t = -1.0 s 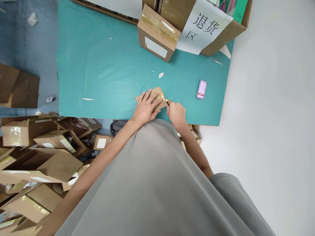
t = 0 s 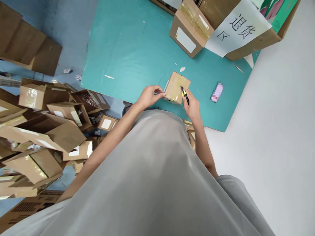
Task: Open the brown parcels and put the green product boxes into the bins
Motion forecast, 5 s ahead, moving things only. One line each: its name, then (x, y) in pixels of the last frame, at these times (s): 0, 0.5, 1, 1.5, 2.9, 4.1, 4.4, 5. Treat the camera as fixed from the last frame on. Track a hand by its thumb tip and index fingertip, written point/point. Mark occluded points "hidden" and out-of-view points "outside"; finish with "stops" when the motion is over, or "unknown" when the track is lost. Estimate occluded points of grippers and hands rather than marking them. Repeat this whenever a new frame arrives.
small brown cardboard parcel: (176, 88) (179, 87) (179, 87) (178, 88) (164, 94) (165, 97) (164, 95) (166, 94)
yellow and black utility knife: (185, 95) (191, 103) (191, 103) (187, 100) hidden (181, 88) (187, 98) (184, 95)
left hand: (166, 94)/(164, 94) (175, 95)/(172, 82) (174, 96)/(174, 86) (175, 95)/(173, 86) (150, 88)/(148, 81) (154, 104)/(155, 96) (152, 105)/(155, 93) (150, 102)/(155, 83)
right hand: (183, 99)/(182, 88) (190, 107)/(182, 100) (191, 107)/(182, 100) (185, 104)/(178, 101) unknown

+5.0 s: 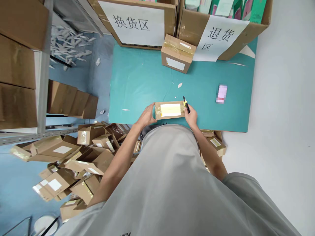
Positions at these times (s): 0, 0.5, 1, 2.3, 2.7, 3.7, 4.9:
small brown cardboard parcel: (170, 110) (172, 107) stops
yellow and black utility knife: (187, 106) (185, 103) (186, 109) (176, 113) (168, 113) (165, 116) (168, 118)
left hand: (158, 120)/(158, 104) (176, 116)/(174, 99) (181, 114)/(180, 103) (170, 120)/(160, 98) (172, 118)/(162, 100) (170, 119)/(163, 102) (172, 119)/(160, 101)
right hand: (185, 108)/(184, 105) (183, 105)/(181, 103) (185, 112)/(184, 105) (178, 116)/(175, 109) (169, 116)/(167, 110) (166, 119)/(168, 115) (170, 123)/(169, 121)

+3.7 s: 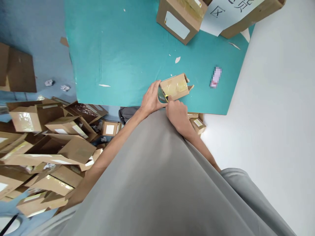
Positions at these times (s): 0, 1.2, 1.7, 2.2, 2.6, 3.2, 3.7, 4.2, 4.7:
small brown cardboard parcel: (175, 88) (174, 87) (170, 86) (167, 83) (171, 86) (170, 90) (167, 89) (169, 88) (170, 87)
yellow and black utility knife: (167, 98) (171, 101) (193, 83) (190, 82) (195, 88) (170, 91) (165, 89) (176, 87) (188, 85)
left hand: (171, 102)/(162, 80) (173, 102)/(160, 79) (165, 102)/(152, 82) (157, 100)/(149, 80) (165, 101)/(159, 74) (167, 104)/(158, 78) (166, 102)/(158, 76) stops
right hand: (171, 103)/(169, 98) (173, 107)/(170, 104) (193, 90)/(191, 80) (185, 83)/(184, 77) (193, 86)/(190, 85) (172, 94)/(167, 90) (168, 90)/(164, 88) (175, 89)/(172, 88) (189, 87)/(186, 86)

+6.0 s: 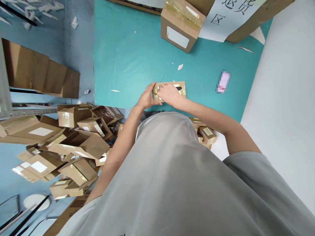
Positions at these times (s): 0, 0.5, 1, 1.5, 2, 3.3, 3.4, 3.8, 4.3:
yellow and black utility knife: (198, 89) (224, 89) (198, 95) (195, 100) stops
white paper scraps: hidden hidden hidden (173, 94) (173, 94) (173, 94) (173, 94) (167, 93) (159, 88)
left hand: (163, 104)/(156, 82) (161, 105)/(156, 83) (161, 105)/(157, 85) (162, 103)/(163, 103) (162, 101)/(168, 100) (162, 101)/(163, 89) (162, 99)/(165, 88) (163, 97)/(164, 98) (157, 90)/(166, 86)

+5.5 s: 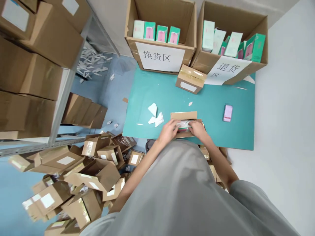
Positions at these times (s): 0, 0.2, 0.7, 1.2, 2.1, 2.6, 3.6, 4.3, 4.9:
green product box: (183, 128) (184, 128) (183, 127) (185, 126) (187, 129) (185, 126) (175, 136) (154, 146) (151, 149)
left hand: (175, 125)/(179, 121) (175, 129)/(178, 129) (174, 127)/(177, 126) (174, 128)/(176, 125) (176, 133)/(179, 125) (174, 129)/(177, 119) (159, 144)/(152, 121) (140, 138)/(142, 131) (152, 123)/(155, 122)
right hand: (190, 126)/(188, 126) (192, 129)/(190, 128) (191, 125)/(188, 121) (191, 128)/(188, 122) (193, 131)/(190, 125) (192, 129)/(188, 120) (190, 129)/(197, 115) (163, 146)/(180, 126) (156, 155)/(165, 137)

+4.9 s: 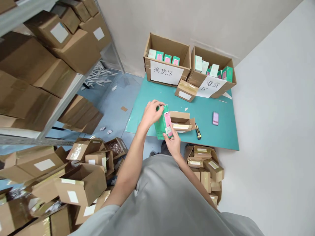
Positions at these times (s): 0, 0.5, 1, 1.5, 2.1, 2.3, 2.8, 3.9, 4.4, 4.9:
green product box: (163, 122) (163, 124) (164, 127) (164, 125) (162, 126) (162, 125) (163, 125) (163, 126) (161, 129) (164, 126)
left hand: (163, 106)/(165, 107) (156, 107)/(159, 108) (161, 112)/(159, 111) (162, 109)/(158, 109) (160, 112)/(158, 109) (159, 111)/(156, 109) (159, 108)/(157, 109) (160, 109)/(159, 111) (161, 114)/(161, 111) (165, 109)/(163, 111)
right hand: (163, 134)/(169, 124) (171, 133)/(168, 133) (163, 145)/(172, 130) (165, 140)/(169, 129) (170, 137)/(167, 132) (167, 140)/(171, 128) (165, 138)/(168, 130) (164, 141)/(168, 130) (168, 139)/(166, 138) (171, 135)/(167, 136)

